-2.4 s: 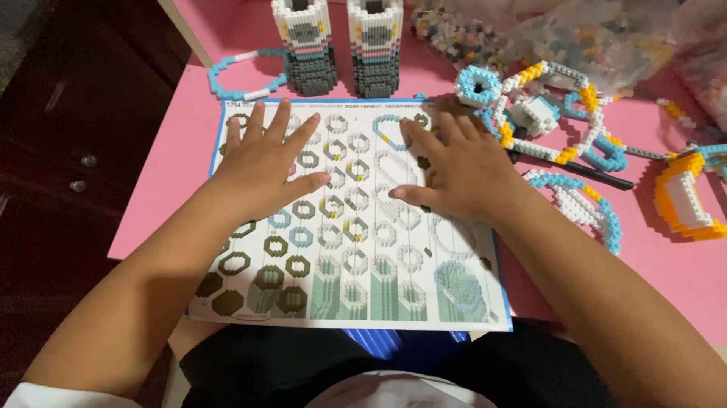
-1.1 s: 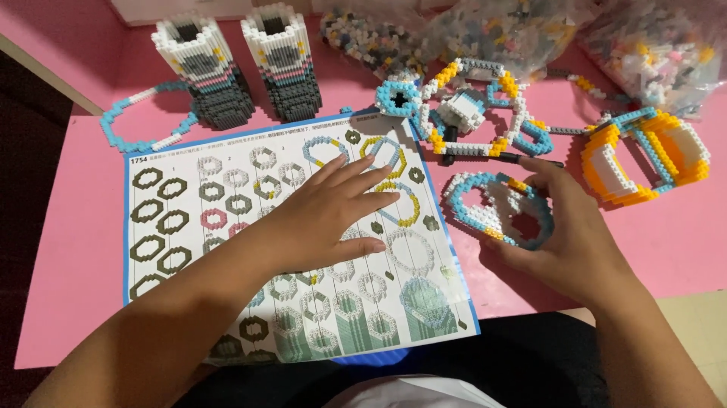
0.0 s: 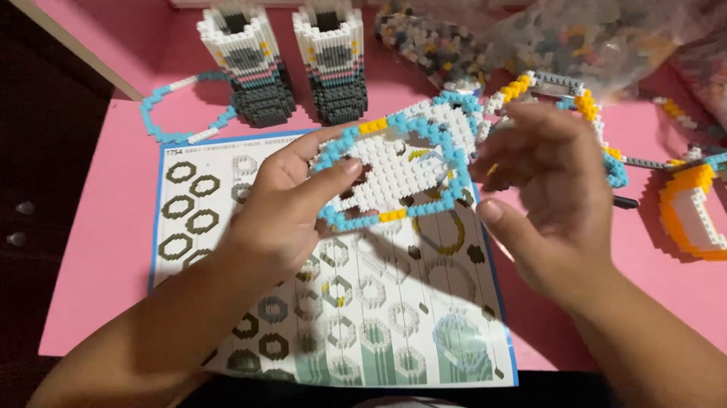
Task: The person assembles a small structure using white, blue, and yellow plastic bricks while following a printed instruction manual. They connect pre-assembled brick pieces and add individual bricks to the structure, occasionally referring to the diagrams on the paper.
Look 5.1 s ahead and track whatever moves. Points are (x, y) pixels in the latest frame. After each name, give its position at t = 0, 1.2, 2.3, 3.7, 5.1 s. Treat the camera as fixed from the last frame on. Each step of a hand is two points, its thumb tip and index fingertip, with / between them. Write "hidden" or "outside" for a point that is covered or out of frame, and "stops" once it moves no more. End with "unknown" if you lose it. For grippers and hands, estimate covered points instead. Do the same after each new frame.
blue brick ring with yellow accents: (390, 170) (399, 230) (398, 215) (407, 205) (413, 218)
white oval brick plate: (392, 176) (397, 234) (397, 224) stops
left hand: (357, 167)/(359, 133) (382, 286)/(408, 197) (387, 259)/(398, 181) (407, 247)/(403, 171) (323, 137)/(337, 129)
right hand: (480, 202)/(510, 118) (475, 222)/(474, 200) (477, 234)/(524, 253) (462, 220)/(465, 220) (471, 205)/(477, 214)

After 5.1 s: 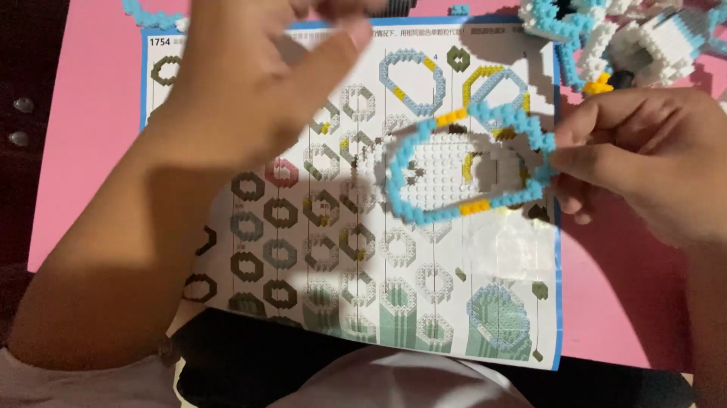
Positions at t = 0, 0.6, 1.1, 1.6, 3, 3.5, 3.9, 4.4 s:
blue brick ring with yellow accents: (468, 162) (547, 75) (596, 36) (603, 40) (597, 47) stops
white oval brick plate: (449, 172) (438, 220) (434, 231) (424, 240) (421, 241) (416, 239) (417, 238) (428, 201)
left hand: (362, 20)/(384, 10) (391, 246)/(400, 184) (391, 281)/(431, 188) (371, 288)/(393, 204) (360, 285)/(369, 201) (363, 283)/(375, 198) (366, 275)/(397, 192) (388, 253)/(422, 153)
right hand: (549, 152)/(556, 165) (660, 109)/(641, 117) (703, 88)/(683, 122) (726, 114)/(703, 79) outside/(707, 83) outside/(705, 91) (706, 96)/(680, 117) (710, 95)/(682, 113)

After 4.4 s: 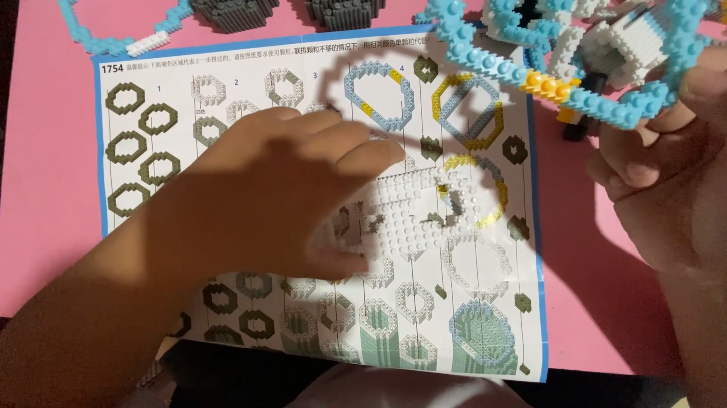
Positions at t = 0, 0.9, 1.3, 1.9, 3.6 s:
white oval brick plate: (403, 215) (407, 246) (416, 252) (430, 255) (430, 263)
left hand: (364, 271)/(392, 166) (375, 332)/(402, 211) (345, 313)/(339, 253) (365, 339)/(346, 245) (391, 312)/(281, 347)
right hand: (685, 91)/(656, 111) (694, 92)/(661, 96) (688, 90)/(641, 81) (700, 107)/(664, 65) (714, 111)/(672, 102)

